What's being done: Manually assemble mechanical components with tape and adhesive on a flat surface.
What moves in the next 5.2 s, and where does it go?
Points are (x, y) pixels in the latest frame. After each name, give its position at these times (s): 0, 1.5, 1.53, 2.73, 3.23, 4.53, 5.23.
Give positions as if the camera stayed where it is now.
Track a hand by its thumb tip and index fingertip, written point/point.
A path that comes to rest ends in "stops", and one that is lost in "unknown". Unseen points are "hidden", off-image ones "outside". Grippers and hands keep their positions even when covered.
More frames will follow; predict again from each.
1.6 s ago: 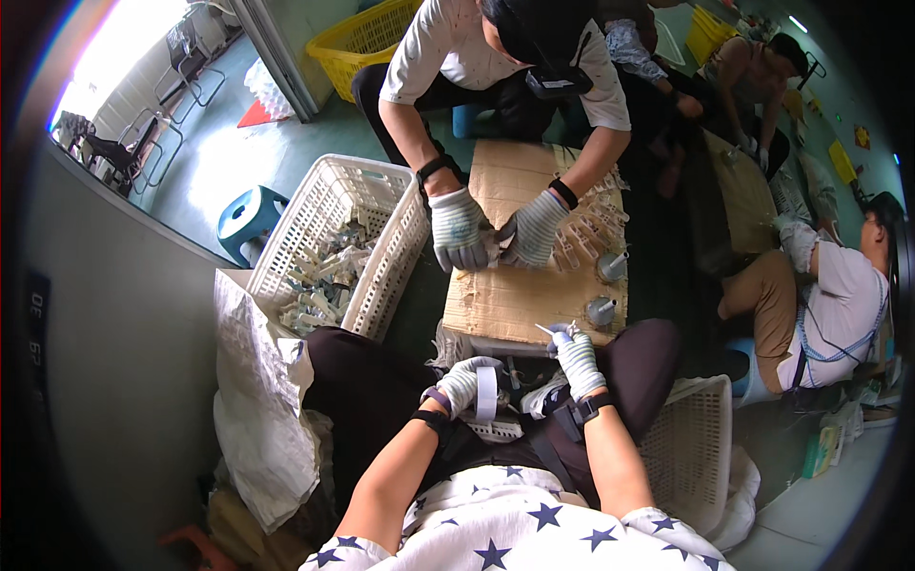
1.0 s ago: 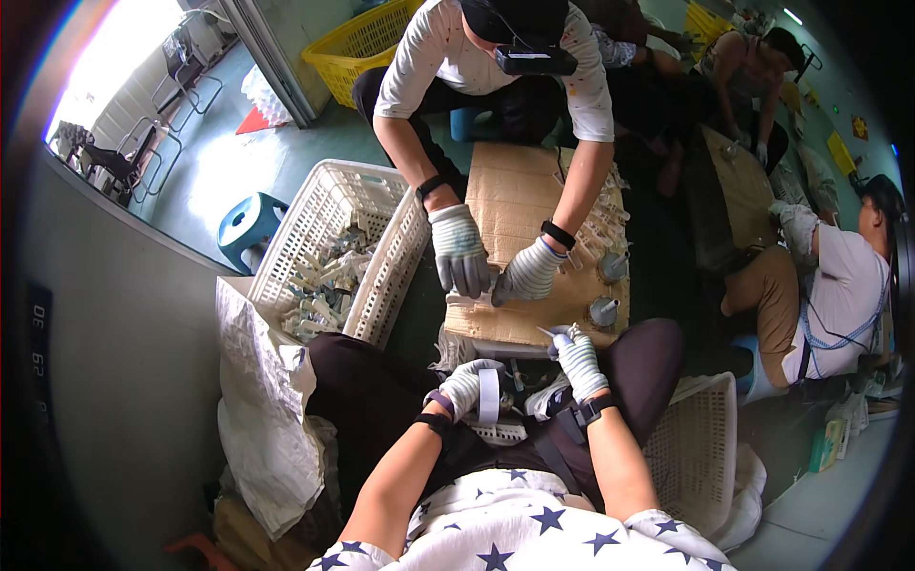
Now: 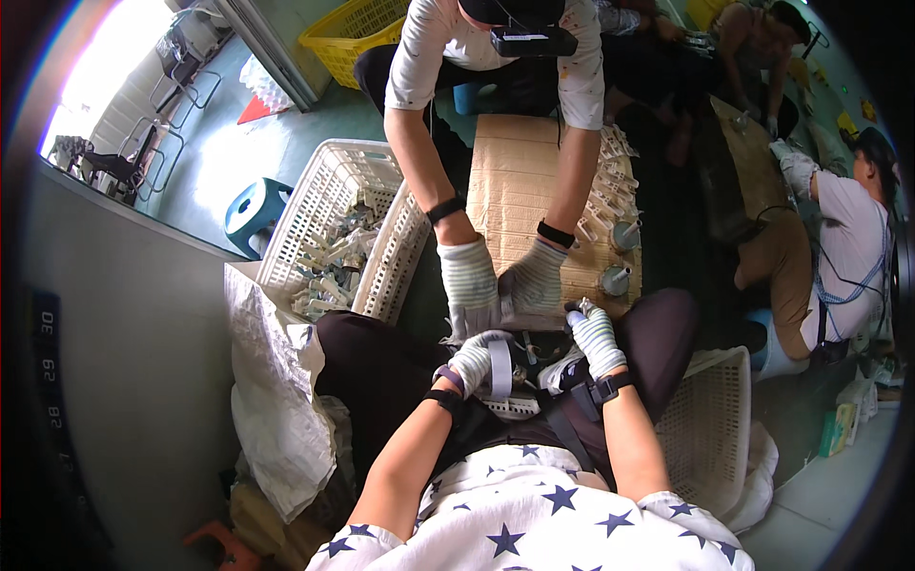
white tape roll: (499, 368) (499, 372) (499, 372) (509, 356) (502, 364) (505, 366) (515, 261)
thin white stick tool: (568, 310) (559, 314) (558, 315) (558, 314) (537, 315) (571, 270) (570, 276)
left hand: (506, 344)/(510, 337) (506, 351)/(511, 345) (506, 352)/(511, 345) (501, 343)/(510, 322) (516, 345)/(514, 333) (498, 355)/(508, 326) (505, 221)/(508, 209)
right hand: (570, 315)/(564, 311) (569, 313)/(564, 310) (569, 313)/(564, 310) (572, 312)/(565, 310) (548, 317)/(546, 307) (572, 289)/(566, 267) (510, 284)/(500, 279)

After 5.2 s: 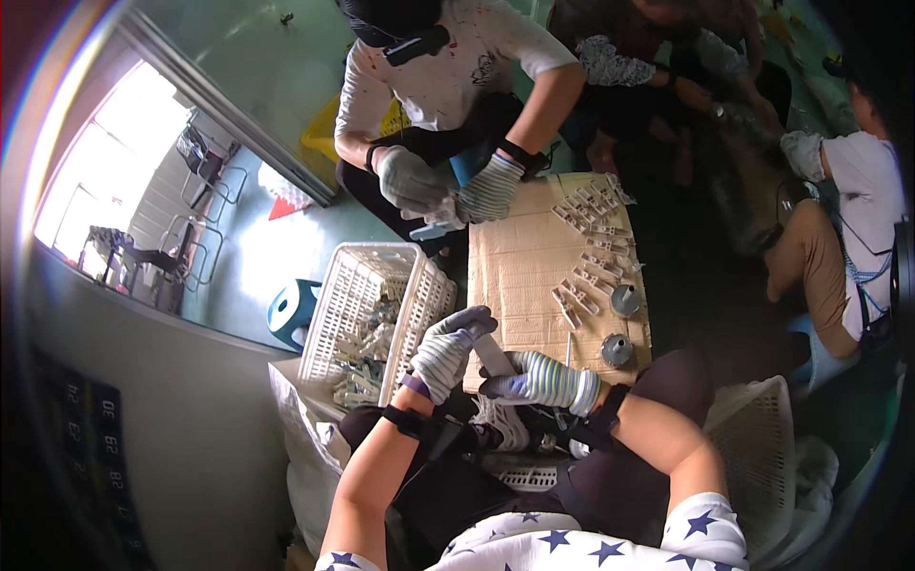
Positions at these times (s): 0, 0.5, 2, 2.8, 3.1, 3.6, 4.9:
white tape roll: (493, 361) (508, 324) (494, 377) (476, 429) (495, 434) (509, 434) (532, 443)
left hand: (478, 327)/(484, 311) (492, 281)/(474, 245) (465, 217)/(447, 218) (473, 429)/(481, 385) (495, 424)/(485, 381) (519, 414)/(523, 404) (536, 431)/(540, 419)
right hand: (487, 386)/(483, 379) (499, 352)/(490, 337) (491, 427)/(477, 409) (467, 453)/(459, 435) (480, 448)/(473, 434) (495, 437)/(485, 439) (496, 163)/(473, 183)

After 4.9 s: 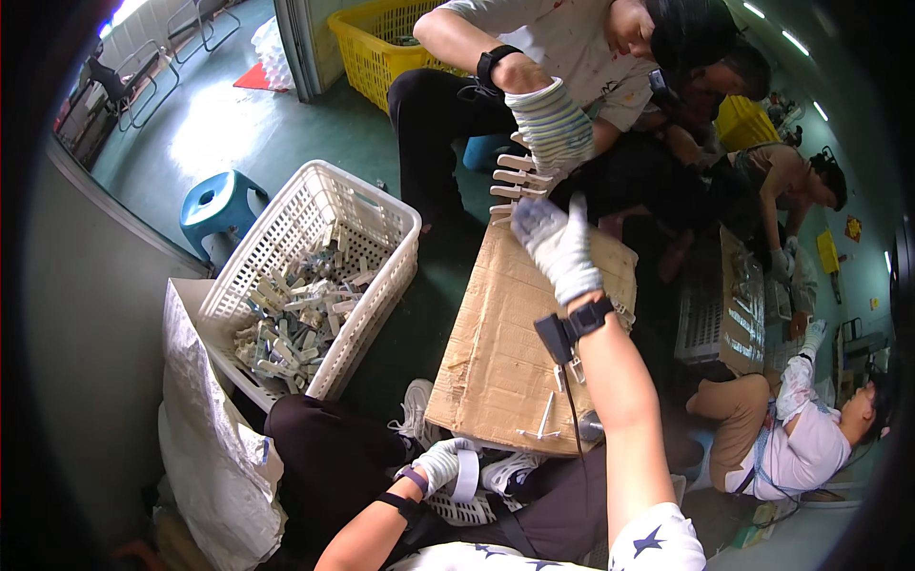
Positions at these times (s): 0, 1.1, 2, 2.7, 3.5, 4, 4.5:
taped row of white clips: (520, 186) (545, 194) (582, 155) (497, 255) (484, 272) (480, 277) (481, 284)
right hand: (581, 196)/(538, 195) (607, 106)/(572, 116) (673, 103)/(637, 116) (516, 273)/(521, 269) (493, 295)/(490, 290) (487, 301)/(484, 295) (490, 306)/(488, 299)

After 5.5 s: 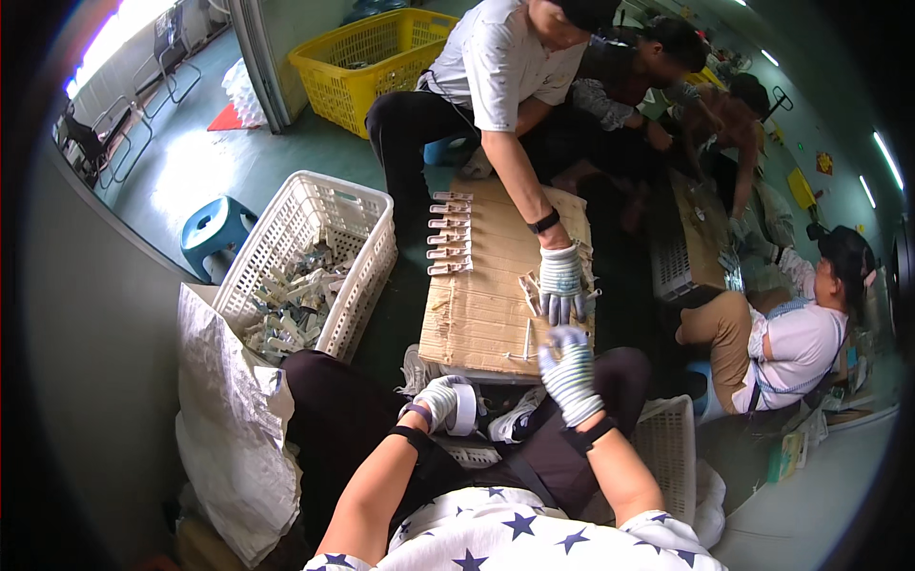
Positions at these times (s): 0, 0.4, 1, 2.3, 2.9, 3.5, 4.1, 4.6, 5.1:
round metal base with white stem: (573, 333) (572, 330) (592, 297) (578, 319) stops
right hand: (545, 347)/(553, 334) (564, 335)/(570, 325) (570, 310)/(584, 285) (501, 355)/(503, 348) (506, 354)/(509, 347) stops

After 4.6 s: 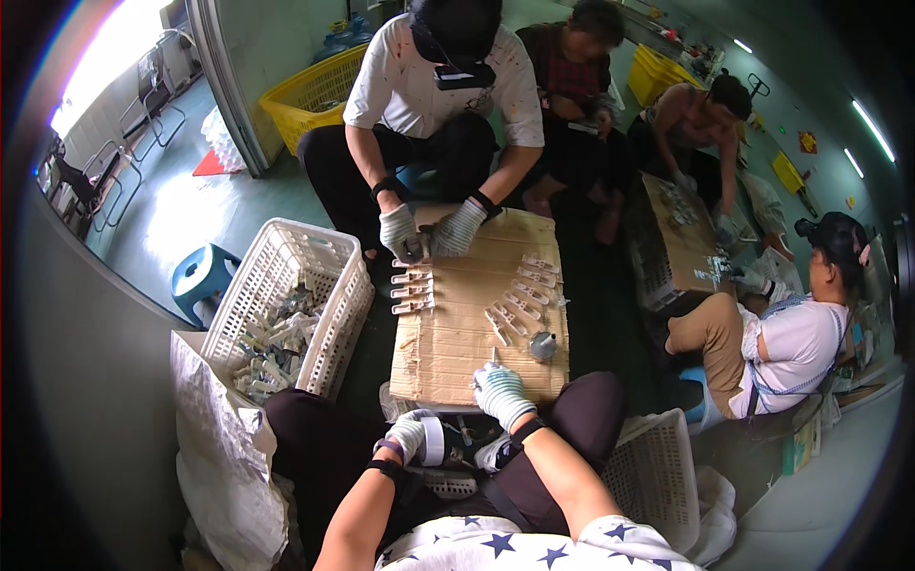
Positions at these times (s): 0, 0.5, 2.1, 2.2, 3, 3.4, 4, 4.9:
white tape roll: (430, 441) (435, 440) (498, 440) (499, 440) (494, 401) (450, 409) (379, 418) (377, 444)
thin white stick tool: (495, 358) (495, 361) (475, 362) stops
white basket of clips and parts: (286, 317) (286, 317) (286, 323) (285, 323) (197, 293) (240, 367) (576, 400) (618, 274)
left hand: (434, 424)/(436, 415) (439, 423)/(442, 417) (494, 426)/(501, 419) (496, 426)/(502, 419) (491, 393)/(492, 385) (479, 419)/(482, 408) (380, 413)/(387, 405) (385, 431)/(385, 430)
right hand: (477, 389)/(480, 379) (481, 387)/(483, 380) (324, 352)/(329, 352) (322, 351)/(327, 351) (256, 246)/(263, 251) (612, 292)/(467, 222) (786, 452)/(767, 432) (699, 273)/(705, 264)

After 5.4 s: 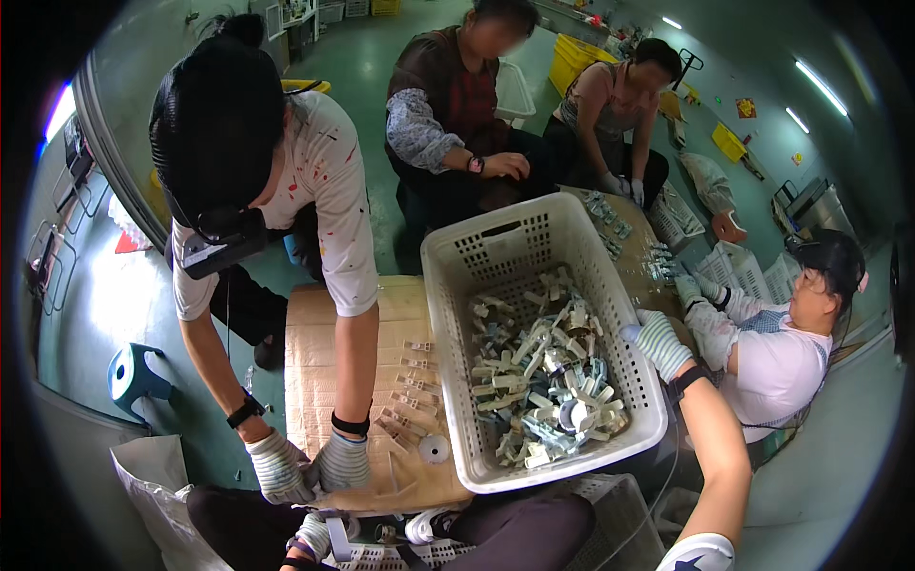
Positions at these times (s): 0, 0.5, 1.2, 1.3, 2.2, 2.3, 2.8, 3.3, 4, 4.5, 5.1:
white tape roll: (337, 538) (337, 544) (352, 532) (348, 530) (364, 555) (364, 553) (371, 545) (381, 532) (381, 551) (380, 538) (386, 542)
thin white stick tool: (393, 471) (393, 471) (393, 471) (393, 471) (393, 471) (393, 471) (405, 474) (417, 466) stops
left hand: (339, 511)/(341, 510) (340, 519)/(342, 516) (355, 514)/(359, 503) (363, 519)/(365, 504) (373, 537)/(381, 528) (374, 535)/(380, 528) (376, 530)/(382, 527) (377, 520)/(384, 518) (385, 537)/(388, 533) (369, 534)/(376, 513) (386, 527)/(383, 518)
right hand: (626, 331)/(624, 322) (608, 352)/(607, 345) (382, 549)/(377, 533) (348, 551)/(341, 535) (346, 548)/(340, 557) (345, 548)/(338, 554) (424, 489)/(415, 469) (423, 472)/(423, 457) (428, 478)/(426, 458) stops

